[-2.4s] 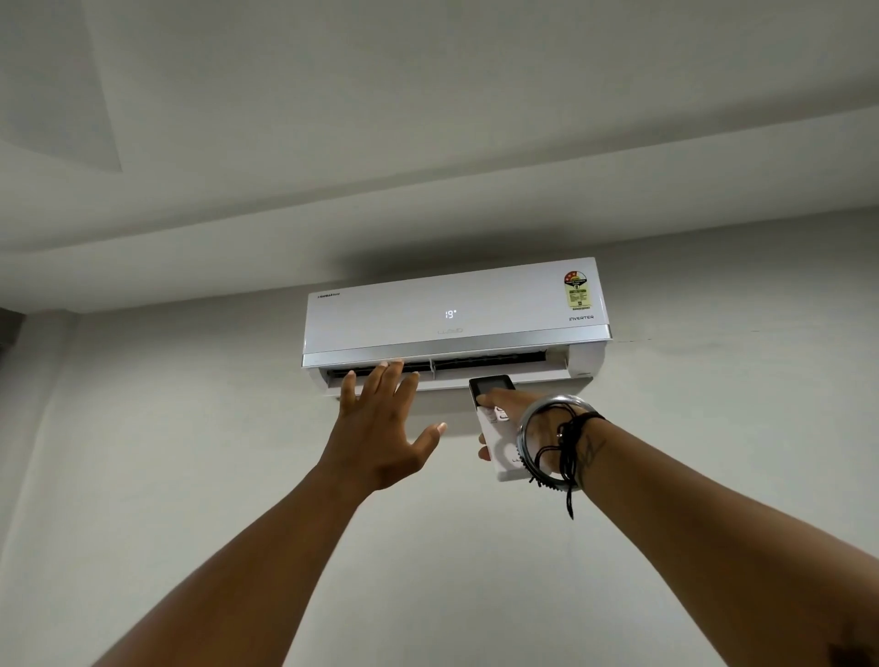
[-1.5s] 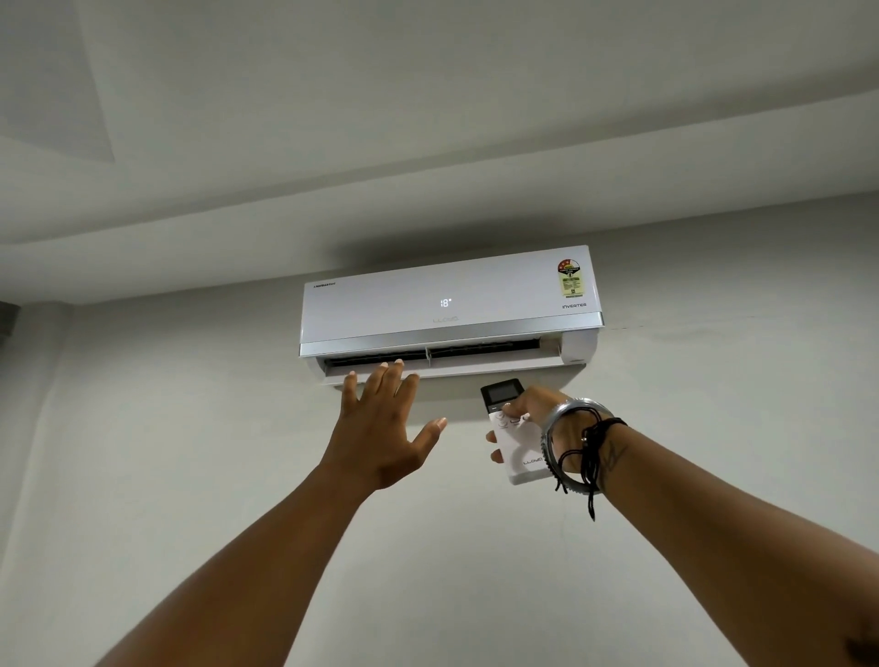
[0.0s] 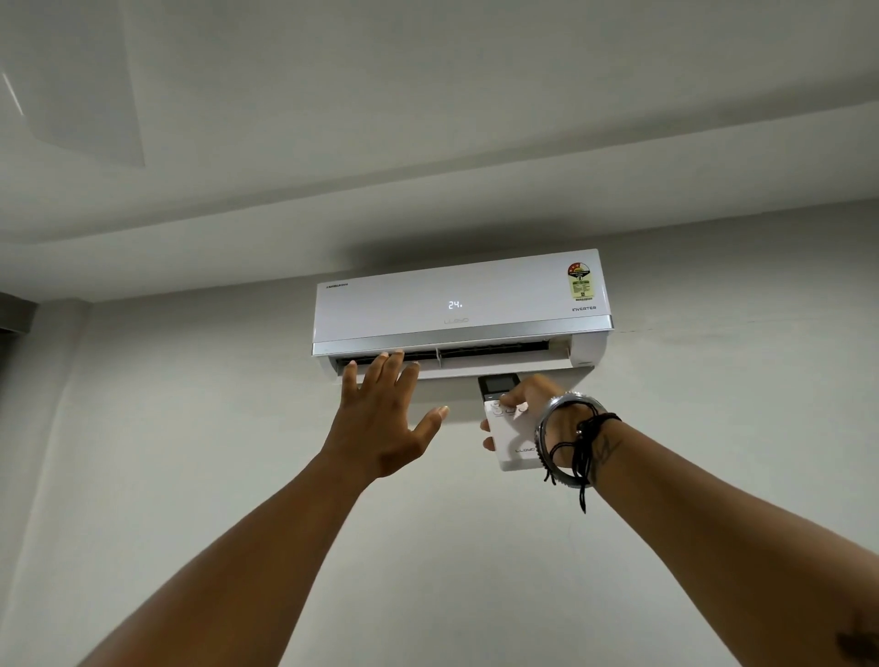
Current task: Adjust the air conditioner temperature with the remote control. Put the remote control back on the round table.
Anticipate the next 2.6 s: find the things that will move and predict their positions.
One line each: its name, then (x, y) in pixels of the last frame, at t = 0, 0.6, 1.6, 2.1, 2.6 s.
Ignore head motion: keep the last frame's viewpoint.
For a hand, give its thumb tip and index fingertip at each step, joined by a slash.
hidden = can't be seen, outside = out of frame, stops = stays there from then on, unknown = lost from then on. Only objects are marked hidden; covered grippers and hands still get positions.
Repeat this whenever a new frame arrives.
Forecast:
white and black remote control: (510, 419) (512, 412) outside hidden hidden
left hand: (441, 407)/(415, 364) (439, 409)/(414, 365) outside unknown
right hand: (505, 414)/(493, 426) (478, 406)/(523, 399) outside unknown

